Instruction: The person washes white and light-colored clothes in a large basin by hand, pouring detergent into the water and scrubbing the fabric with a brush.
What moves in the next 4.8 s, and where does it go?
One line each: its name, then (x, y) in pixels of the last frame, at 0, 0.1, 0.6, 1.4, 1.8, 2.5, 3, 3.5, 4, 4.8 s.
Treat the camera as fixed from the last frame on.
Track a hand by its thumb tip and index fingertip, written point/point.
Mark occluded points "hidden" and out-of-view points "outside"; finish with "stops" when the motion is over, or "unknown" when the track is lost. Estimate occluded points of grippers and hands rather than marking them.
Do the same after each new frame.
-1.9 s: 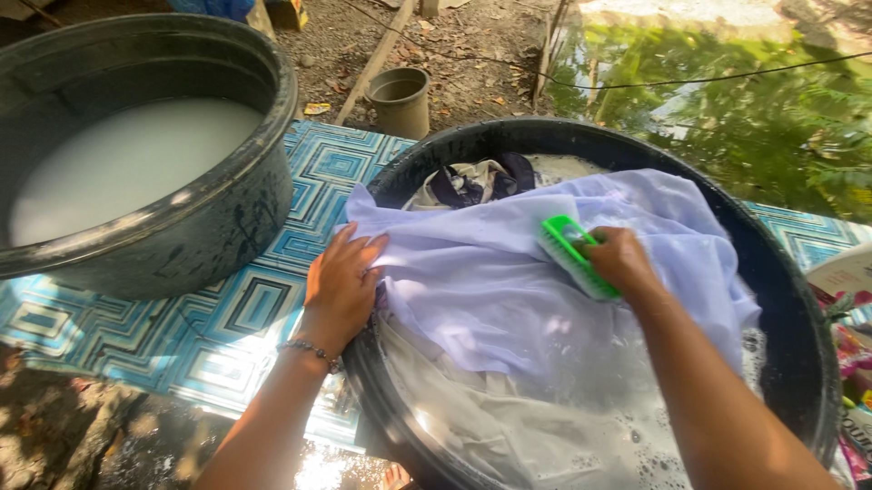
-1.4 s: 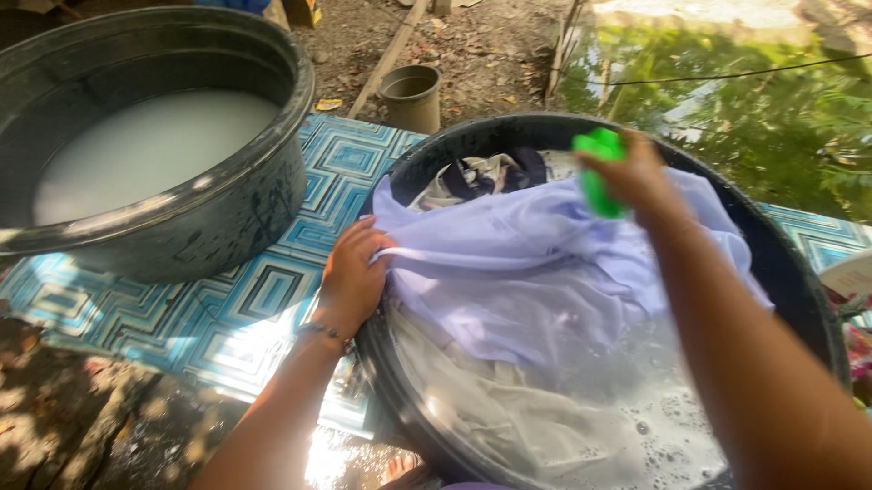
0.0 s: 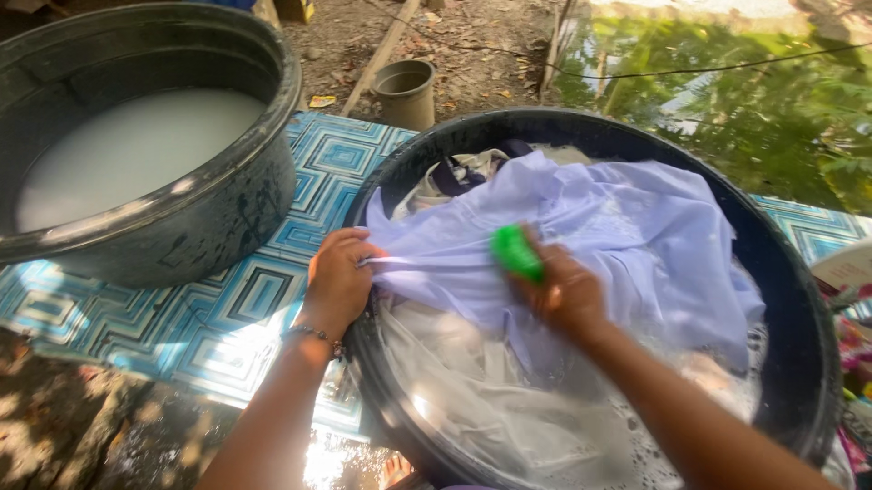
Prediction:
green scrub brush: (519, 255) (566, 238) (718, 327) (617, 196) (419, 240) (540, 207) (529, 224) (638, 276) (650, 244) (507, 175)
lavender shirt: (572, 252) (554, 253) (566, 252) (552, 213) (562, 217) (552, 212) (550, 207) (532, 206) (538, 215) (560, 215)
left hand: (368, 265)/(379, 256) (370, 263)/(378, 255) (411, 227)/(406, 237) (366, 232)/(353, 231) (361, 235)/(351, 234) (361, 237)/(349, 236) (356, 240)/(345, 237) (531, 249)/(527, 230) (371, 213)/(371, 205) (371, 254)/(376, 246)
right hand: (505, 275)/(509, 234) (556, 261)/(581, 217) (699, 309)/(704, 323) (591, 211)/(585, 186) (422, 278)/(406, 246) (528, 231)/(524, 208) (522, 242)/(514, 225) (645, 266)/(650, 248) (640, 220)/(659, 202) (511, 204)/(502, 179)

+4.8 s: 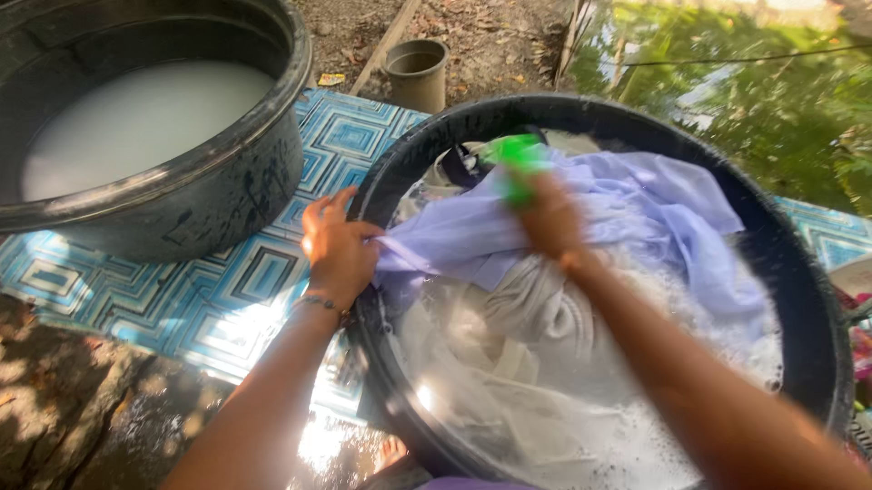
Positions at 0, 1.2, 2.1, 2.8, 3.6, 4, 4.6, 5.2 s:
green scrub brush: (518, 169) (419, 238) (640, 273) (462, 242) (622, 215) (625, 241) (643, 266) (523, 172)
lavender shirt: (572, 214) (572, 211) (560, 212) (556, 215) (557, 224) (559, 232) (547, 220) (575, 222)
left hand: (376, 247)/(382, 238) (368, 252)/(375, 244) (452, 267)/(454, 269) (385, 293)/(384, 297) (388, 290)/(387, 293) (385, 299)/(387, 299) (507, 248)/(496, 246) (408, 229)/(402, 223)
right hand: (521, 200)/(513, 173) (505, 224)/(502, 189) (619, 267)/(630, 247) (466, 272)/(457, 251) (587, 226)/(597, 213) (602, 255)/(610, 241) (620, 282)/(635, 259) (507, 204)/(515, 179)

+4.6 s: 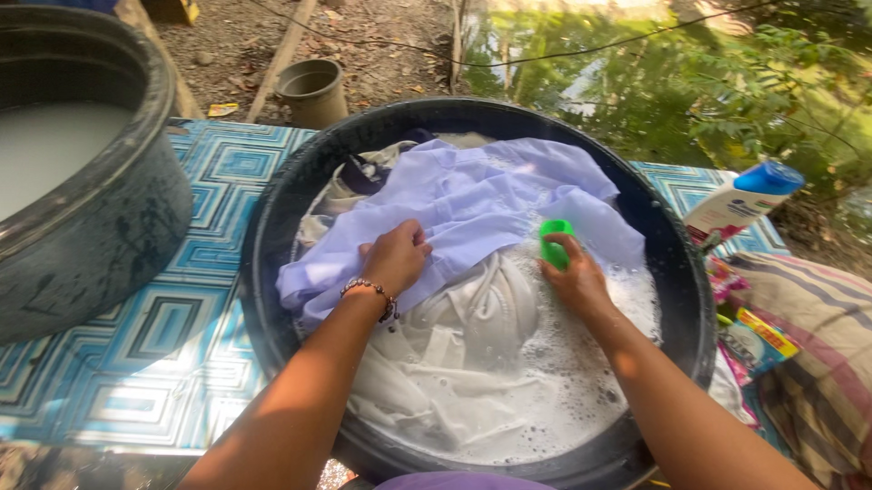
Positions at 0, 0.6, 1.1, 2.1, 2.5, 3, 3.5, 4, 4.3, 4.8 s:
green scrub brush: (556, 245) (433, 173) (485, 187) (596, 266) (509, 195) (505, 188) (488, 194) (500, 205) (595, 235) (619, 222)
lavender shirt: (463, 215) (482, 213) (457, 220) (476, 212) (430, 237) (425, 227) (431, 228) (442, 225) (463, 221) (443, 226)
left hand: (430, 247)/(420, 247) (325, 243)/(319, 238) (305, 256)/(300, 261) (417, 204)/(411, 200) (295, 267)/(274, 270) (276, 284)/(267, 288) (278, 282)/(275, 294) (289, 284)/(298, 287) (391, 252)/(374, 227) (375, 261)/(375, 261)
right hand: (539, 263)/(548, 240) (422, 206)/(427, 181) (466, 198)/(473, 176) (572, 255)/(583, 238) (490, 199)/(498, 177) (494, 206)/(495, 190) (480, 215)/(479, 196) (493, 224)/(493, 209) (613, 205)/(602, 202) (628, 205)/(630, 193)

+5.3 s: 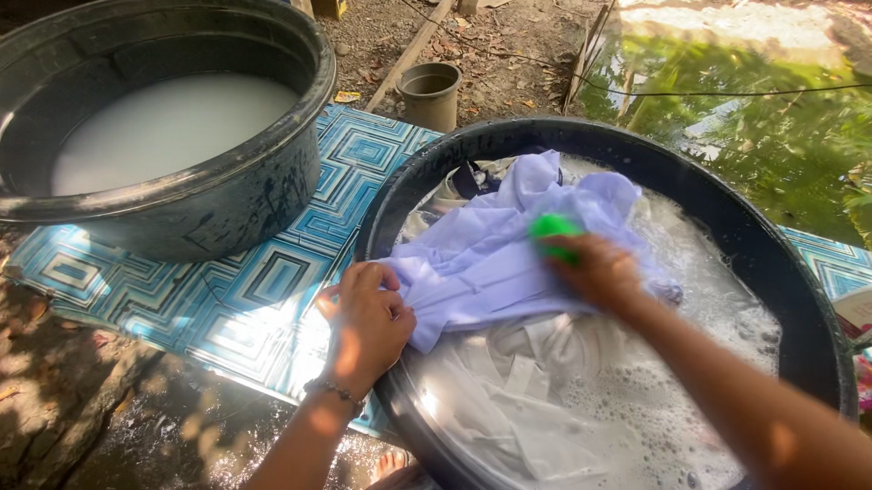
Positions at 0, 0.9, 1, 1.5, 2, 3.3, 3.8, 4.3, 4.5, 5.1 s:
green scrub brush: (557, 240) (638, 256) (622, 273) (689, 252) (612, 304) (673, 312) (677, 301) (659, 285) (535, 234) (459, 273)
lavender shirt: (511, 252) (542, 258) (528, 251) (542, 253) (526, 246) (528, 261) (530, 258) (528, 258) (516, 255) (545, 250)
left hand: (412, 315)/(401, 325) (455, 300)/(447, 282) (489, 312)/(480, 286) (529, 320)/(505, 317) (556, 246)/(556, 257) (522, 289)/(511, 294) (526, 258)/(526, 264) (464, 243)/(469, 245) (465, 246)/(471, 248) (431, 249)/(424, 256)
right hand: (530, 269)/(522, 254) (644, 231)/(636, 232) (628, 250)/(622, 251) (700, 242)/(678, 241) (631, 282)/(601, 282) (686, 311)/(672, 315) (683, 284)/(692, 280) (646, 275)/(682, 246) (540, 259)/(575, 225) (479, 288)/(505, 236)

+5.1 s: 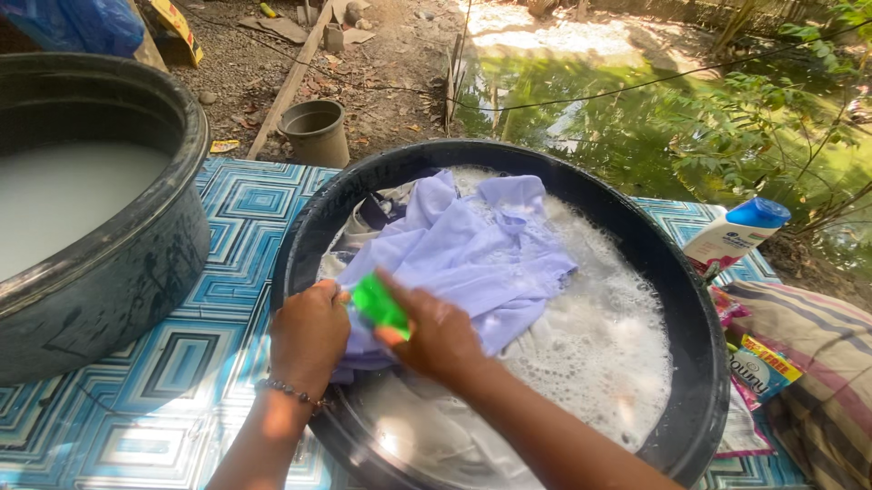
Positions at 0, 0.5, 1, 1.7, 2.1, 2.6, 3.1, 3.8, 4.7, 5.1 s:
green scrub brush: (380, 308) (541, 271) (556, 279) (463, 273) (478, 279) (395, 304) (549, 275) (581, 284) (419, 258) (548, 248)
lavender shirt: (456, 265) (440, 277) (444, 275) (436, 272) (436, 277) (448, 268) (446, 279) (444, 276) (440, 277) (435, 277)
left hand: (345, 293)/(340, 301) (360, 312)/(368, 288) (410, 332)/(401, 314) (379, 268)/(386, 262) (340, 264)/(358, 266) (344, 269)/(354, 266) (392, 274)/(370, 264) (389, 284)/(379, 264) (332, 269)/(347, 271) (328, 273)/(340, 272)
right hand: (404, 317)/(416, 260) (527, 286)/(555, 248) (543, 298)/(572, 255) (460, 283)/(483, 237) (465, 305)/(473, 248) (401, 332)/(404, 268) (528, 286)/(566, 243) (561, 275)/(585, 272) (426, 282)/(430, 243) (522, 260)/(539, 229)

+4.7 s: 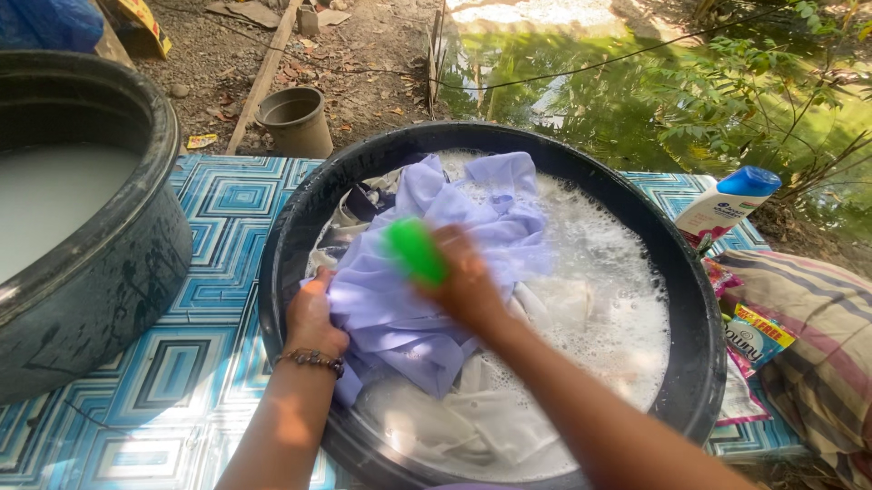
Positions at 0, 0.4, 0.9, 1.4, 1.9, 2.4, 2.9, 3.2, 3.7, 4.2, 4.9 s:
green scrub brush: (414, 252) (544, 233) (545, 248) (549, 266) (558, 261) (570, 262) (496, 230) (445, 266) (411, 289) (381, 312) (472, 235)
lavender shirt: (436, 269) (431, 269) (432, 271) (439, 269) (435, 268) (433, 272) (421, 276) (421, 273) (424, 265) (430, 261) (411, 277)
left hand: (324, 268)/(340, 268) (320, 272)/(333, 270) (326, 266)/(337, 267) (425, 302)/(396, 279) (439, 321)/(408, 311) (403, 282)/(407, 274) (371, 319)/(356, 300) (341, 321)/(330, 316) (337, 314)/(326, 313) (335, 318)/(330, 304) (325, 316)/(322, 306)
right hand: (423, 276)/(424, 235) (518, 247)/(535, 214) (536, 274)/(547, 229) (540, 289)/(562, 244) (542, 281)/(578, 251) (551, 277)/(588, 252) (476, 259)/(497, 216) (439, 290)/(440, 244) (426, 313)/(421, 265) (409, 330)/(399, 284) (461, 261)/(469, 224)

